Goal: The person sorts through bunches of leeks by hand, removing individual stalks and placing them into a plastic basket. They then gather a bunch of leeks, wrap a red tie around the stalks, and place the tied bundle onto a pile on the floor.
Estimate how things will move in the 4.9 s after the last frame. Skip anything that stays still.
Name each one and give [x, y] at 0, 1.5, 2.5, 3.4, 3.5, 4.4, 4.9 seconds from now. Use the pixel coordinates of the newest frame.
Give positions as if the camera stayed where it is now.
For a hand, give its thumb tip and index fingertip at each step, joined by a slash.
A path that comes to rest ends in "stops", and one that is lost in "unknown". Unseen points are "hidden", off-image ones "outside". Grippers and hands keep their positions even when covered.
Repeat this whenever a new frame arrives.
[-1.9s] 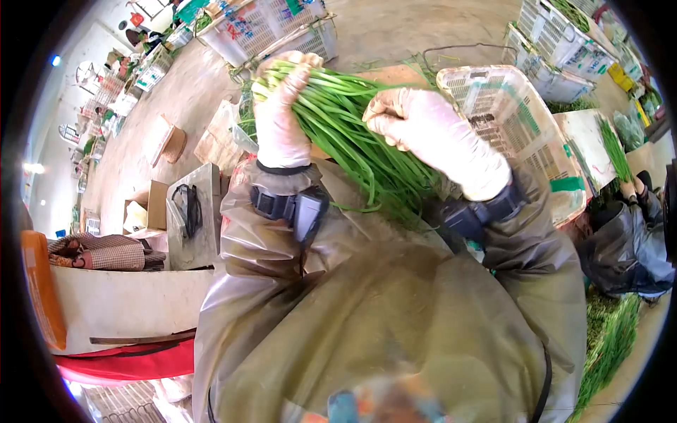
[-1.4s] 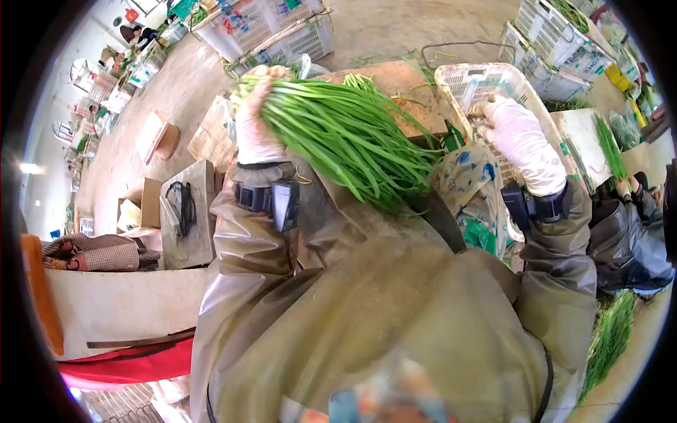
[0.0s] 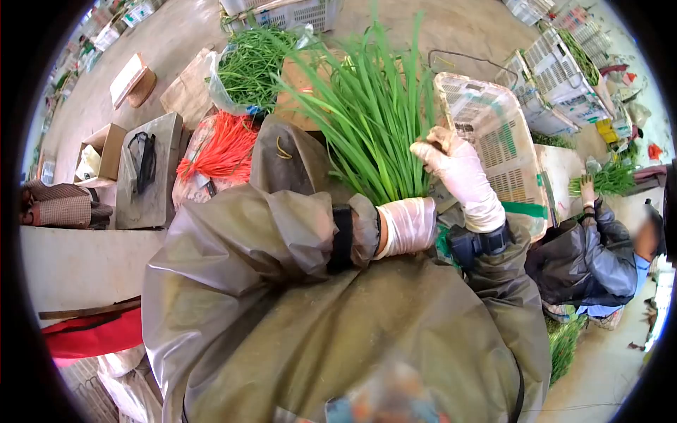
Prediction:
large bunch of green leeks: [376, 132] [364, 155] [396, 132] [391, 103] [393, 92] [360, 94] [368, 109]
left hand: [419, 229]/[414, 226] [409, 241]/[406, 236] [463, 240]/[468, 222] [375, 64]/[365, 65] [367, 63]/[360, 65] [359, 82]/[339, 78] [381, 102]/[385, 88]
right hand: [423, 141]/[424, 139] [413, 168]/[417, 164] [495, 142]/[494, 126] [383, 92]/[381, 88] [383, 70]/[381, 69] [363, 90]/[386, 74] [406, 88]/[402, 85]

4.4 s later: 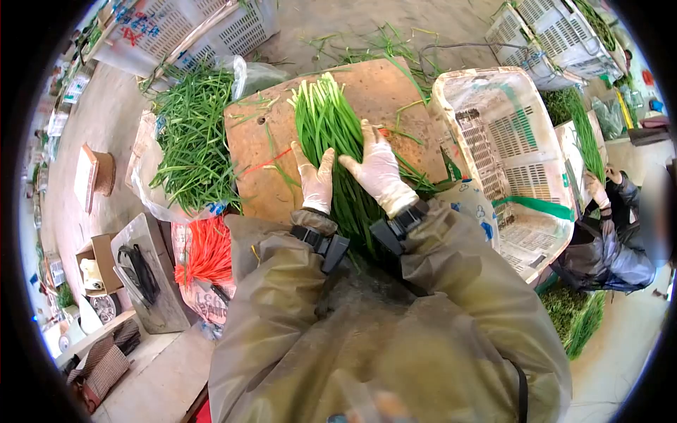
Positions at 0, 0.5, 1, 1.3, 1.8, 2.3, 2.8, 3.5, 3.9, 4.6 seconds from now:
large bunch of green leeks: [338, 148] [356, 168] stops
small handful of leek stalks: hidden hidden hidden [486, 193] [486, 193] [492, 201] [532, 165] [442, 127] [508, 167] [481, 201]
left hand: [333, 149]/[303, 141] [371, 164]/[371, 141] [372, 164]/[372, 140] [377, 166]/[381, 137] [383, 171]/[383, 143] [385, 169]/[384, 144] [384, 170]/[385, 144] [383, 169]/[374, 143] [387, 168]/[382, 144] [390, 169]/[383, 144]
right hand: [342, 158]/[368, 120] [401, 130]/[394, 124] [400, 105]/[405, 95] [446, 140]/[444, 124] [490, 214]/[490, 217] [487, 221]/[487, 235] [518, 177]/[515, 175] [442, 156]/[441, 152] [510, 189]/[508, 182] [459, 227]/[463, 233]

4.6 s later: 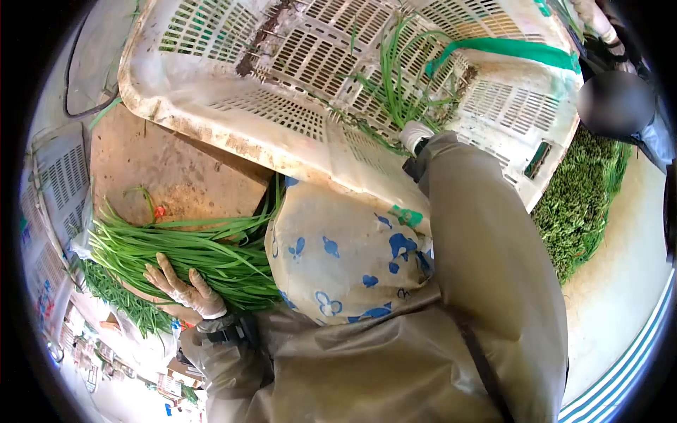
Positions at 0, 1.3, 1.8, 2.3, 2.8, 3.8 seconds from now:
small handful of leek stalks: [397, 95] outside outside outside outside outside
right hand: [394, 133]/[407, 133] outside outside outside outside outside

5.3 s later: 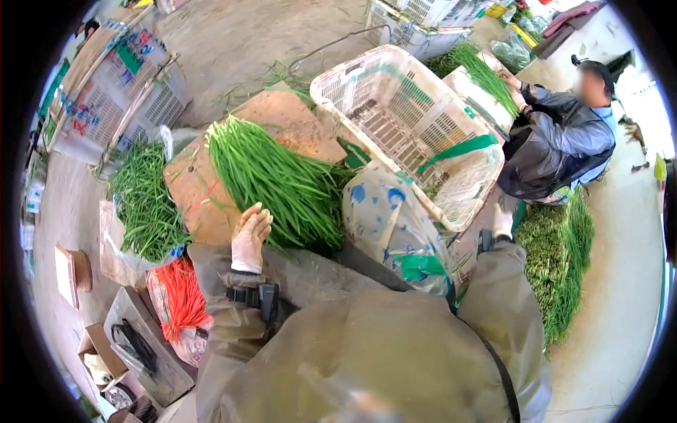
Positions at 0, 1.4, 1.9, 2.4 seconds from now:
white plastic basket with green tape: [410, 132] [340, 56] [364, 14] [387, 44]
left hand: [253, 212]/[258, 203] [257, 159]/[264, 160] outside outside
right hand: [494, 195]/[498, 200] outside outside [472, 41]/[468, 40]

